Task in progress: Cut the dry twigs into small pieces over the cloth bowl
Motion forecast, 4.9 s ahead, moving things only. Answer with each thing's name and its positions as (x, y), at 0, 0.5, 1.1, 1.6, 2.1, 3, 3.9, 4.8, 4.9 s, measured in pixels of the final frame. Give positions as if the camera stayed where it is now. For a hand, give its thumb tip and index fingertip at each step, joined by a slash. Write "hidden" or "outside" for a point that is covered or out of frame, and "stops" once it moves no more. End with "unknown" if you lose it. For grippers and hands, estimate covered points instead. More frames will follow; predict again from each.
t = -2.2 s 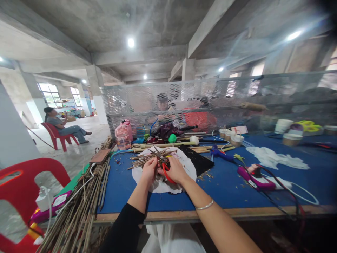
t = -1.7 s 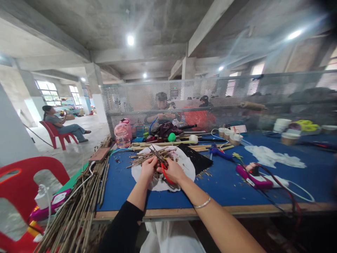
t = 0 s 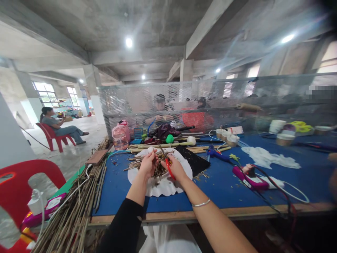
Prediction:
red and yellow handled scissors: (167, 162) (162, 166) stops
short dry twig: (154, 153) (157, 161) stops
left hand: (156, 152)/(157, 151) (158, 158)/(158, 159) (158, 158)/(158, 160) (157, 161)/(157, 158) (158, 162)/(158, 160) (157, 160)/(156, 159) (157, 161)/(157, 158) (158, 160)/(158, 160) (158, 160)/(158, 161)
right hand: (162, 162)/(164, 160) (159, 169)/(163, 164) (158, 169)/(163, 165) (158, 167)/(163, 165) (158, 167)/(164, 163) (158, 168)/(163, 167) stops

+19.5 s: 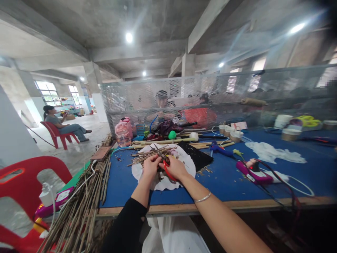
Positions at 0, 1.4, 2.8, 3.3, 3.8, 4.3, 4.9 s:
red and yellow handled scissors: (165, 162) (164, 162) (163, 161) (166, 159) (175, 156) (172, 161) (171, 161)
left hand: (163, 157)/(161, 155) (163, 158)/(163, 155) (161, 157)/(160, 155) (159, 155)/(157, 152) (155, 152)/(156, 157) (162, 155)/(160, 161) (164, 155)/(160, 160)
right hand: (160, 164)/(166, 162) (161, 167)/(167, 162) (161, 164)/(166, 159) (163, 161)/(165, 156) (169, 153)/(168, 153) (168, 157)/(169, 165) (167, 156)/(171, 164)

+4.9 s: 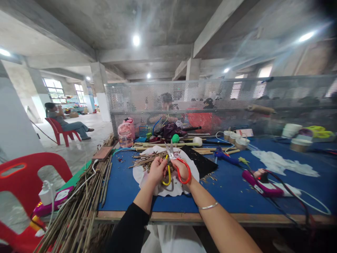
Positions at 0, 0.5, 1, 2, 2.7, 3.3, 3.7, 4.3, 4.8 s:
red and yellow handled scissors: (174, 165) (177, 161) (176, 161) (173, 161) (167, 165) stops
short dry twig: hidden hidden hidden (159, 154) (162, 159) stops
left hand: (167, 159)/(162, 163) (167, 158)/(163, 163) (166, 159)/(161, 162) (161, 155)/(161, 154) (165, 160)/(165, 158) (165, 159)/(164, 159) (164, 160)/(163, 157) (164, 161)/(164, 162) (164, 160)/(165, 159)
right hand: (170, 161)/(174, 169) (175, 155)/(180, 163) (173, 155)/(178, 164) (171, 162)/(172, 160) (170, 167)/(170, 158) (170, 169)/(171, 164) stops

